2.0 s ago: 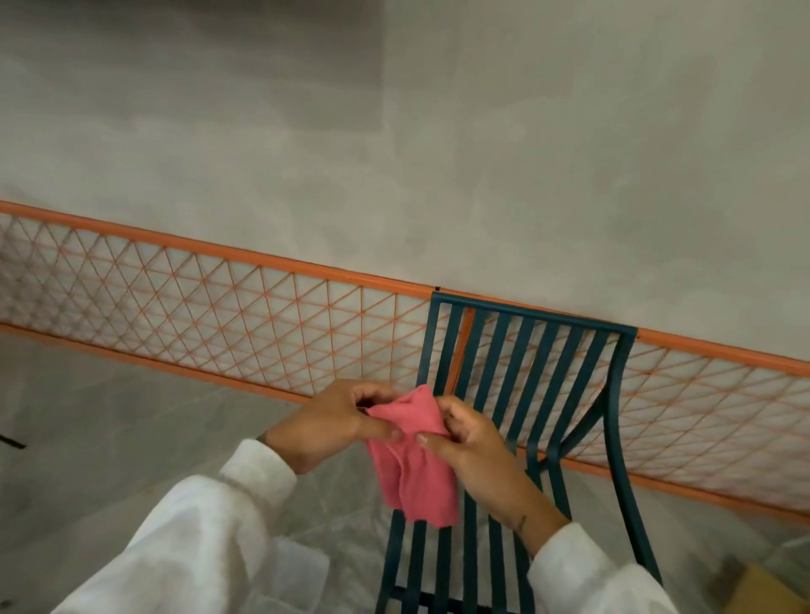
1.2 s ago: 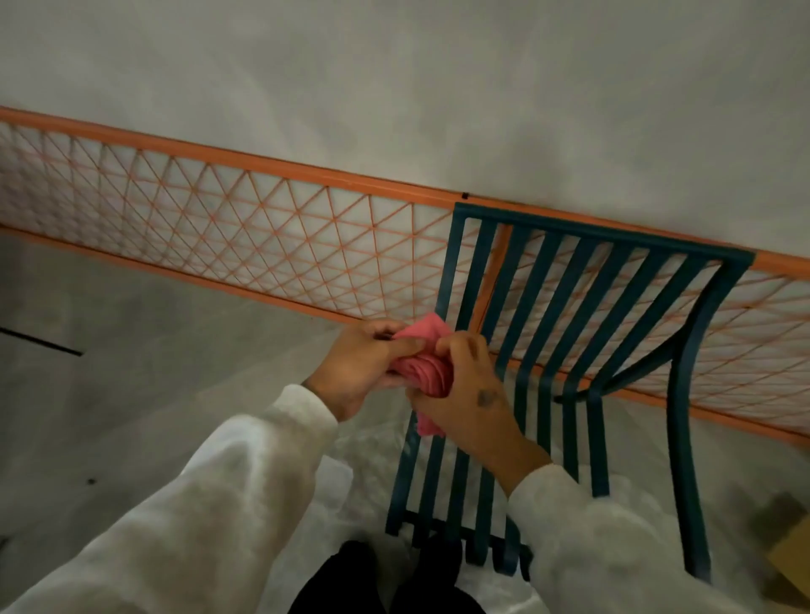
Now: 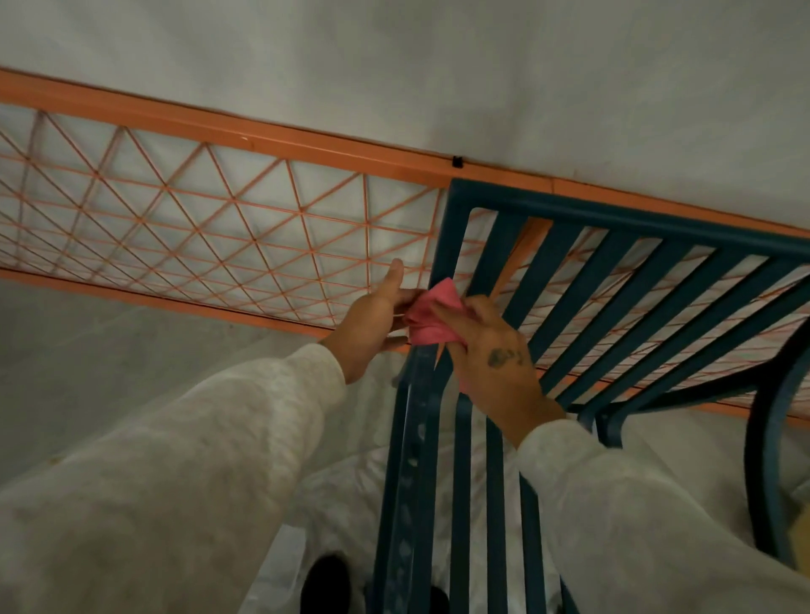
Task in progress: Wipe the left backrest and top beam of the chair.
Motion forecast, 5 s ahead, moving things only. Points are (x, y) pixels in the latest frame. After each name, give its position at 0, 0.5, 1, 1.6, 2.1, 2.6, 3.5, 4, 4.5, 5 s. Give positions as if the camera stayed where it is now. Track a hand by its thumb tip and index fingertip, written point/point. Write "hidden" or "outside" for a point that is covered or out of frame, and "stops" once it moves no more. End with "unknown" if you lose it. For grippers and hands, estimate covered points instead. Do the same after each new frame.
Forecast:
pink cloth: (434, 317) (421, 338) (416, 388) (424, 405) (430, 393) (423, 416) (425, 483) (415, 531) (416, 584) outside
left hand: (399, 259)/(431, 296) (395, 260)/(429, 294) (401, 270)/(430, 303) (390, 345)/(419, 381) (383, 362)/(413, 403) (370, 418)/(403, 457) (360, 481)/(398, 520) (356, 515)/(393, 552) (350, 553)/(388, 587) (344, 578)/(386, 613)
right hand: (453, 337)/(434, 303) (439, 358)/(417, 329) (436, 398)/(408, 376) (441, 405)/(410, 392) (448, 395)/(417, 381) (442, 422)/(410, 406) (445, 481)/(406, 480) (436, 532)/(392, 525) (435, 580)/(395, 578) outside

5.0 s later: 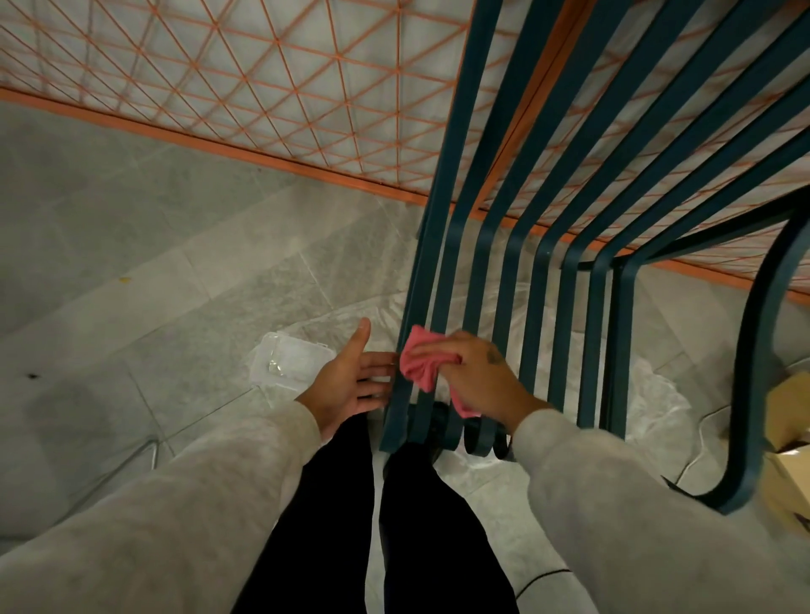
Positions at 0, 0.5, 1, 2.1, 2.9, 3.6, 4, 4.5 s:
pink cloth: (427, 358) (421, 365) (415, 373) (442, 187) outside outside outside outside
left hand: (369, 319)/(401, 359) (368, 336)/(397, 372) (370, 341)/(397, 374) (414, 169)/(434, 206) outside outside outside outside
right hand: (442, 360)/(409, 362) (442, 372)/(405, 361) (435, 378)/(400, 366) (461, 191)/(425, 179) outside outside outside outside

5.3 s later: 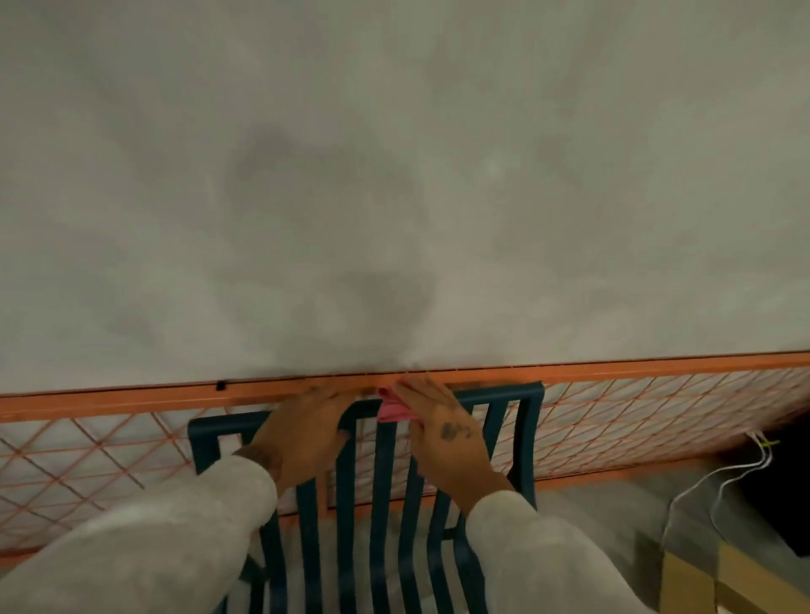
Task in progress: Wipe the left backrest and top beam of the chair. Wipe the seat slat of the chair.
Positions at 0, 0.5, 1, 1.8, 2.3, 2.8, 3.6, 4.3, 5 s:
pink cloth: (395, 405) (527, 388) (502, 393) (510, 386) (374, 403) (202, 428) (186, 572) outside outside
left hand: (348, 425)/(370, 385) (436, 401)/(448, 386) (451, 395)/(462, 385) (449, 399)/(462, 384) (238, 432)/(250, 412) (148, 511)/(175, 459) outside outside outside
right hand: (415, 421)/(396, 386) (542, 395)/(532, 383) (522, 411)/(509, 371) (521, 406)/(505, 368) (387, 422)/(368, 376) (233, 453)/(192, 403) (195, 605)/(185, 595) outside outside

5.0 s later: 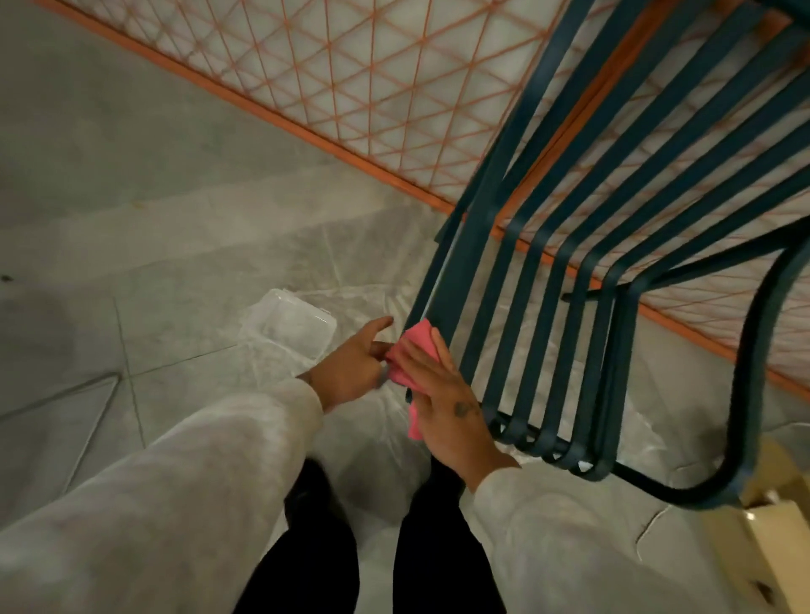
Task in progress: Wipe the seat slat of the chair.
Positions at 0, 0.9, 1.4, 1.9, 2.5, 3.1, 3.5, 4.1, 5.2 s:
pink cloth: (413, 354) (405, 397) (407, 406) (425, 400) (436, 322) (435, 328) (439, 329) (741, 583) (785, 407)
left hand: (378, 380)/(393, 324) (375, 386)/(407, 369) (396, 381)/(411, 370) (399, 379)/(408, 371) (411, 352)/(427, 344) (410, 356)/(426, 348) (405, 358)/(415, 349) (573, 397)/(589, 392) (745, 465)/(743, 429)
right hand: (415, 384)/(399, 348) (412, 372)/(403, 378) (417, 386)/(423, 361) (433, 378)/(443, 354) (433, 361)/(427, 323) (427, 358)/(425, 315) (440, 344)/(429, 315) (747, 539)/(754, 528) (791, 421)/(771, 398)

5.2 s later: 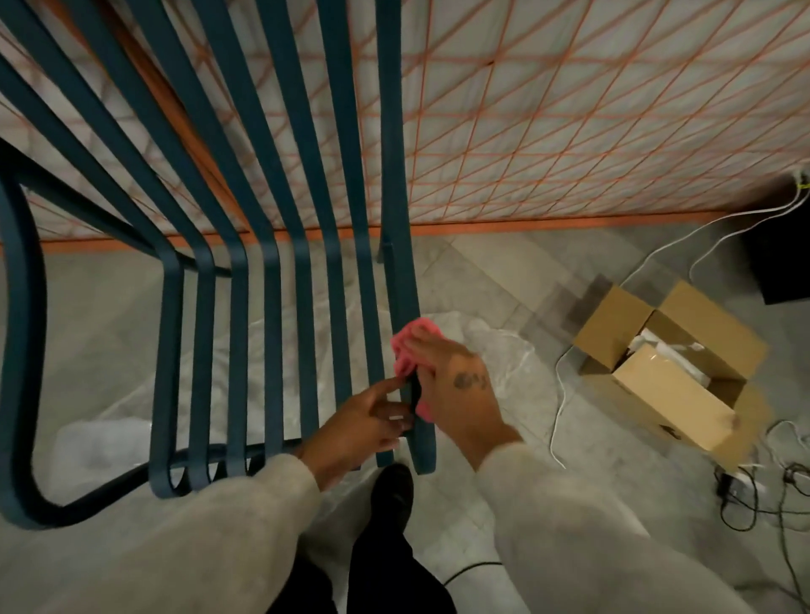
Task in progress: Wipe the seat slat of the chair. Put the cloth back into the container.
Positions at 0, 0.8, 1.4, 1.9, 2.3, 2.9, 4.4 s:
pink cloth: (413, 349) (414, 320) (416, 347) (411, 347) (218, 456) outside outside
left hand: (406, 428)/(410, 382) (396, 441)/(411, 390) (404, 445)/(414, 390) (366, 370)/(361, 319) (147, 446)/(167, 381) unknown
right hand: (422, 363)/(397, 347) (419, 345)/(399, 321) (417, 375)/(401, 352) (421, 309)/(407, 291) (213, 390)/(219, 346) outside outside

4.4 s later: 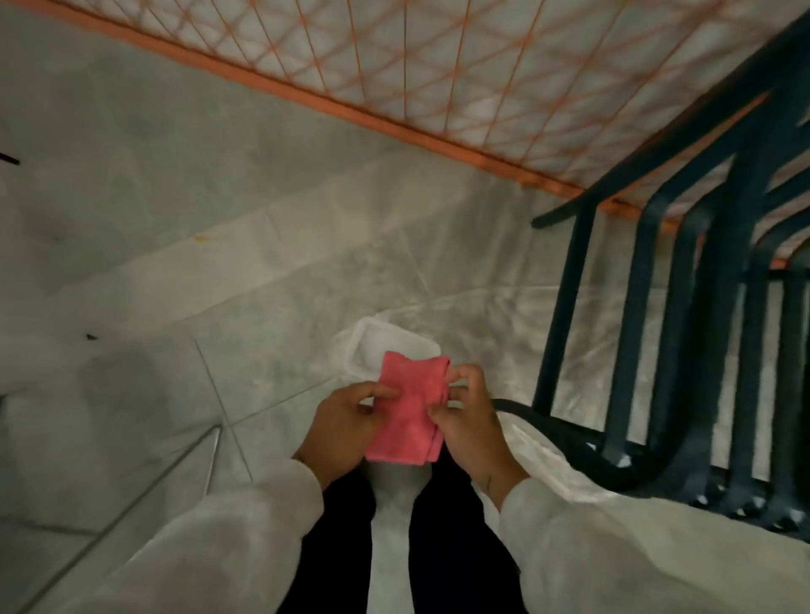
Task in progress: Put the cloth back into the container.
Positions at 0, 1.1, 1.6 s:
pink cloth: (409, 408) (404, 347) (393, 345)
left hand: (381, 416)/(399, 398) (399, 348)/(402, 350) (354, 339)/(349, 322)
right hand: (431, 404)/(441, 381) (384, 364)/(385, 350) (427, 363)/(442, 360)

